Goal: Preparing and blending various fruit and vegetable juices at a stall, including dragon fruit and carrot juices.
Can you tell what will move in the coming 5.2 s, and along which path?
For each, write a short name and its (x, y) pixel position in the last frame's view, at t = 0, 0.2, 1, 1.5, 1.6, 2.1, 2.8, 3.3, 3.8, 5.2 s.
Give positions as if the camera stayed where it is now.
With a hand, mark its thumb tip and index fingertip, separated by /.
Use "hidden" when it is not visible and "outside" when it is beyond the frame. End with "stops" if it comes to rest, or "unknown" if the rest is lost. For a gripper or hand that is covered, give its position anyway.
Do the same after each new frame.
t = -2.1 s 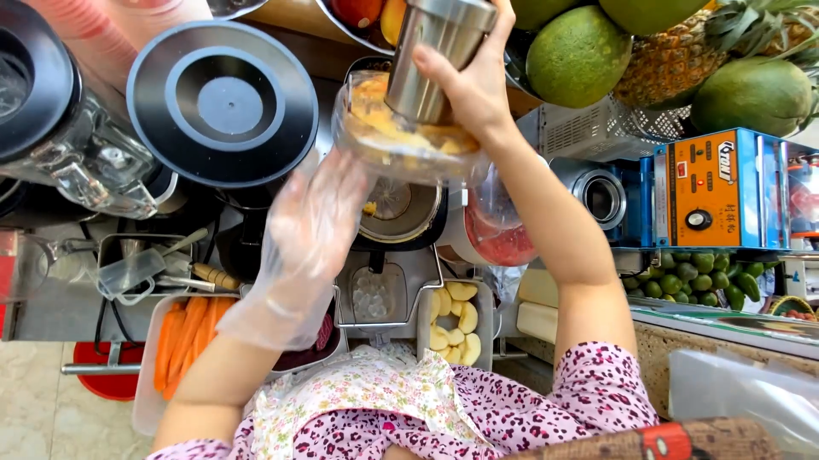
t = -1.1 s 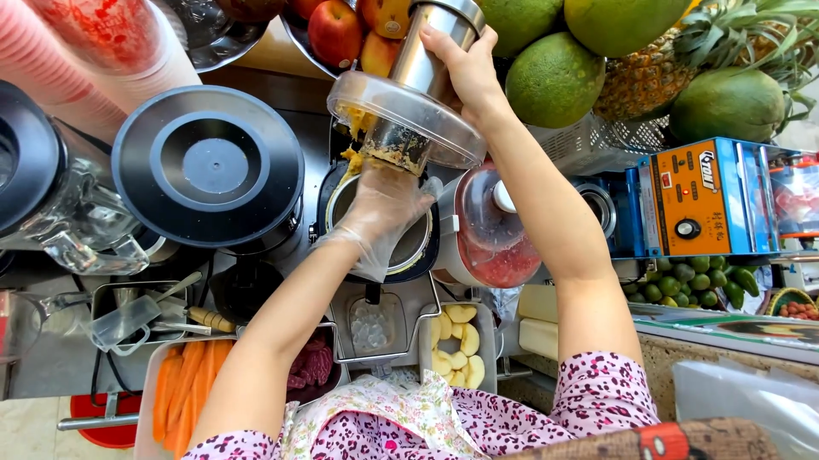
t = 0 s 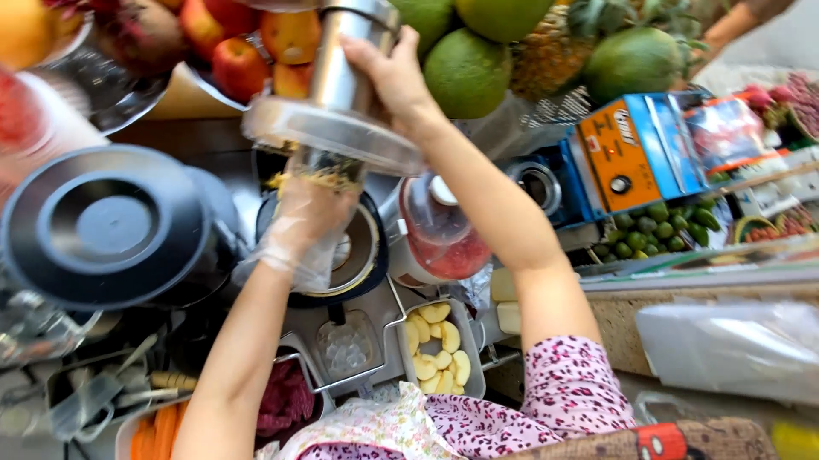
clear juicer lid with steel feed chute: (339, 100) (329, 118) (346, 126) (345, 115) (345, 118) (348, 113) (345, 125) (329, 202) (328, 212) (330, 247)
clump of yellow fruit pulp: hidden hidden (282, 195) (287, 183) (288, 188) (282, 188) (273, 188) (282, 347) (208, 430) hidden
left hand: (356, 182)/(345, 161) (354, 189)/(346, 164) (272, 214)/(286, 192) (288, 186)/(285, 179) (308, 223)/(305, 218) (319, 225)/(319, 230) (289, 195)/(288, 171) (241, 350)/(266, 343) (163, 409)/(183, 423) outside
right hand: (349, 40)/(383, 26) (335, 63)/(380, 36) (349, 91)/(387, 38) (347, 70)/(379, 28) (345, 71)/(376, 28) (347, 73)/(380, 25) (343, 93)/(382, 34) (318, 223)/(371, 144) (323, 263)/(375, 195) outside

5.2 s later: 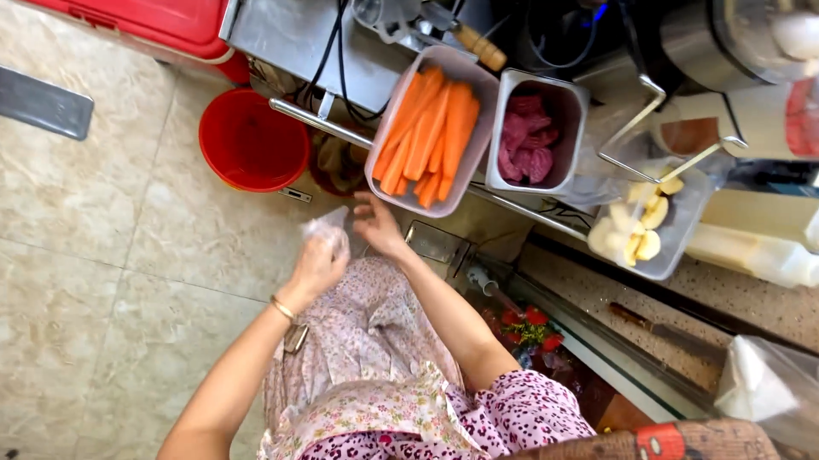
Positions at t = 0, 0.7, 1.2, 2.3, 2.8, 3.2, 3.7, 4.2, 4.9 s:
metal juicer locking bar: (630, 170) (630, 170) (630, 170) (694, 115) (796, 115) stops
clear disposable plastic glove: hidden hidden hidden hidden hidden hidden hidden (729, 411) outside
left hand: (345, 244)/(343, 243) (296, 208)/(276, 182) (553, 192)/(585, 157) outside (688, 135)/(697, 117) (594, 194)/(593, 192) (619, 207)/(644, 198) (646, 206)/(663, 194) (715, 242)/(749, 224)
right hand: (357, 224)/(354, 203) (360, 196)/(361, 184) (590, 259)/(600, 250) (812, 69)/outside outside unknown

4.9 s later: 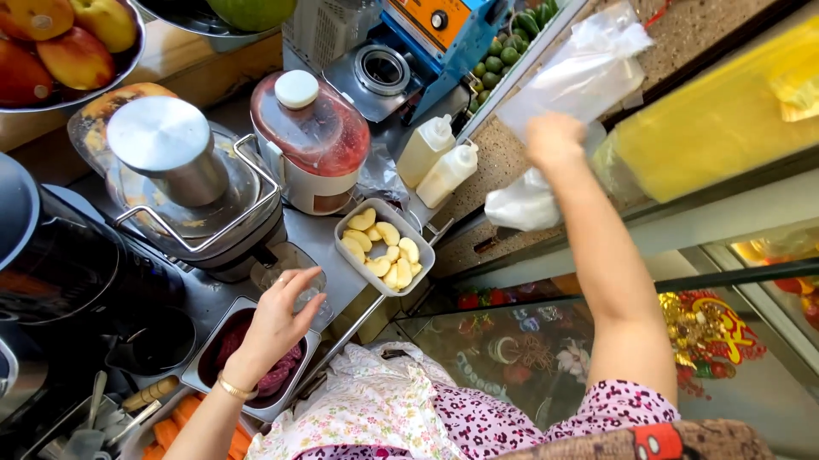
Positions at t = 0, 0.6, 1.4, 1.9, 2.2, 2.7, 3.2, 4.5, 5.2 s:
clear disposable plastic glove: (569, 151) (295, 280) (267, 338) (248, 351) (257, 347) (244, 353) (234, 339) (255, 260) (222, 184)
left hand: (323, 296)/(318, 265) (238, 279)/(236, 283) (231, 352)/(214, 338) (218, 339)/(210, 325) (227, 340)/(214, 324) (231, 339)/(210, 331) (207, 339)/(206, 334) (232, 300)/(211, 285) (258, 284)/(239, 247)
right hand: (535, 152)/(536, 149) (313, 216)/(298, 190) (262, 310)/(253, 305) (244, 316)/(251, 314) (244, 321)/(253, 325) (220, 324)/(234, 326) (220, 314)/(233, 311) (267, 273)/(263, 261) (263, 254)/(260, 255)

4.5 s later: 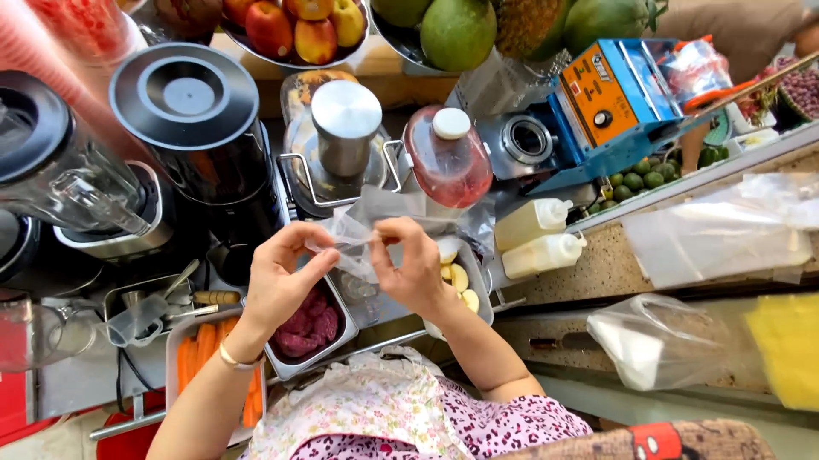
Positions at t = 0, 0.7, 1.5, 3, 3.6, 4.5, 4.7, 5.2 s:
clear disposable plastic glove: (365, 230) (376, 161) (370, 187) (317, 161) (352, 186) (363, 115) (387, 124) (391, 128)
left hand: (330, 251)/(324, 231) (352, 251)/(357, 214) (355, 206)/(353, 184) (293, 158)/(332, 143) (310, 162)/(373, 161) (326, 105)/(365, 77) (343, 103)/(391, 95) (368, 107)/(394, 102)
right hand: (368, 245)/(373, 233) (373, 229)/(374, 227) (354, 228)/(358, 224) (335, 223)/(343, 222) (410, 195)/(385, 204) (366, 195)/(363, 187) (354, 199)/(351, 191) (372, 207)/(376, 211)

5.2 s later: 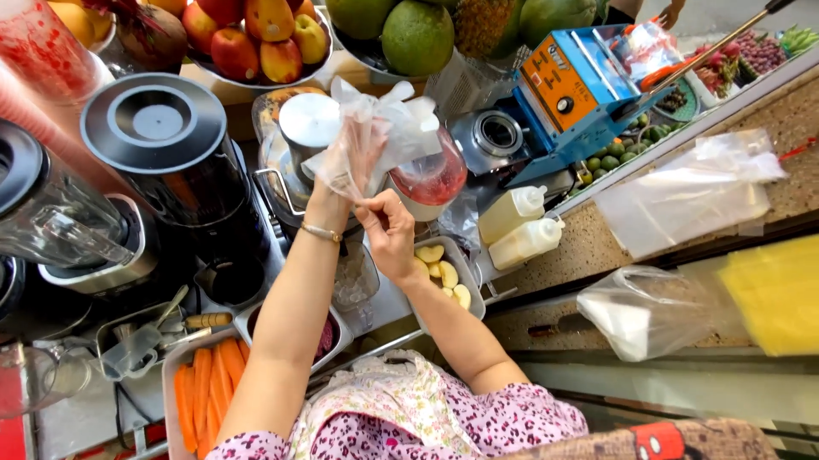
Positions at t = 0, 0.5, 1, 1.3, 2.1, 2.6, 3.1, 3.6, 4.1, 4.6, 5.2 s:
clear disposable plastic glove: (369, 138) (363, 144) (361, 164) (371, 156) (369, 191) (378, 197) (391, 204) (384, 197) (380, 177) (346, 199) (360, 213)
left hand: (346, 122)/(370, 115) (328, 113)/(379, 115) (337, 122)/(377, 114) (351, 112)/(379, 111) (340, 146)/(403, 142) (330, 152)/(389, 124) (350, 169)/(410, 154) (422, 195)/(416, 142) (427, 172)/(413, 157) (328, 139)/(367, 120) (399, 181)/(393, 171)
right hand: (358, 213)/(362, 216) (356, 225)/(360, 226) (358, 238)/(359, 234) (365, 237)/(367, 234) (440, 204)/(426, 184) (384, 234)/(403, 215) (364, 242)/(367, 243) (366, 251)/(373, 249) (365, 254)/(358, 245) (355, 251)/(356, 238) (346, 289)/(341, 281)

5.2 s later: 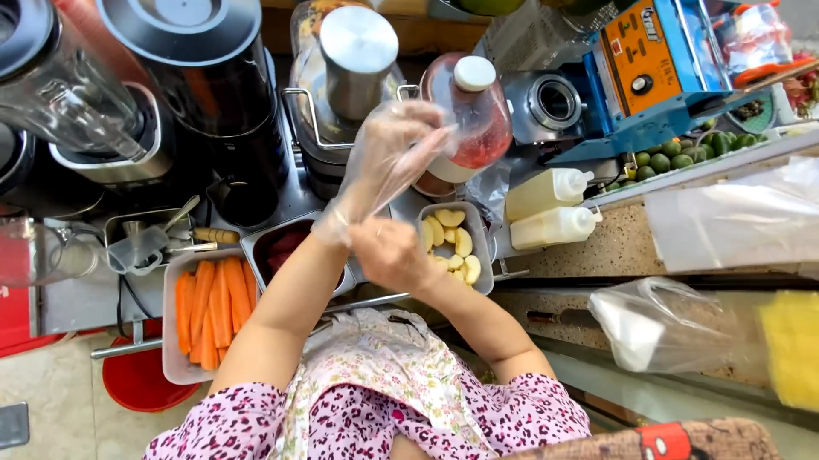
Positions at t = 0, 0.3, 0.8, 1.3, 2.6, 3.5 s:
clear disposable plastic glove: (384, 164) (376, 179) (300, 171) hidden hidden hidden
piece of purple beetroot: hidden hidden hidden hidden (292, 270) (300, 238)
left hand: (432, 137)/(428, 124) (422, 159)/(437, 108) (256, 106)/(295, 85) (300, 154)/(314, 149) (293, 265)/(290, 247) (307, 252)/(313, 234)
right hand: (355, 241)/(351, 233) (344, 273)/(345, 259) (339, 270)/(340, 264) (326, 83)/(340, 27) (363, 192)/(378, 197) (407, 155)/(419, 145)

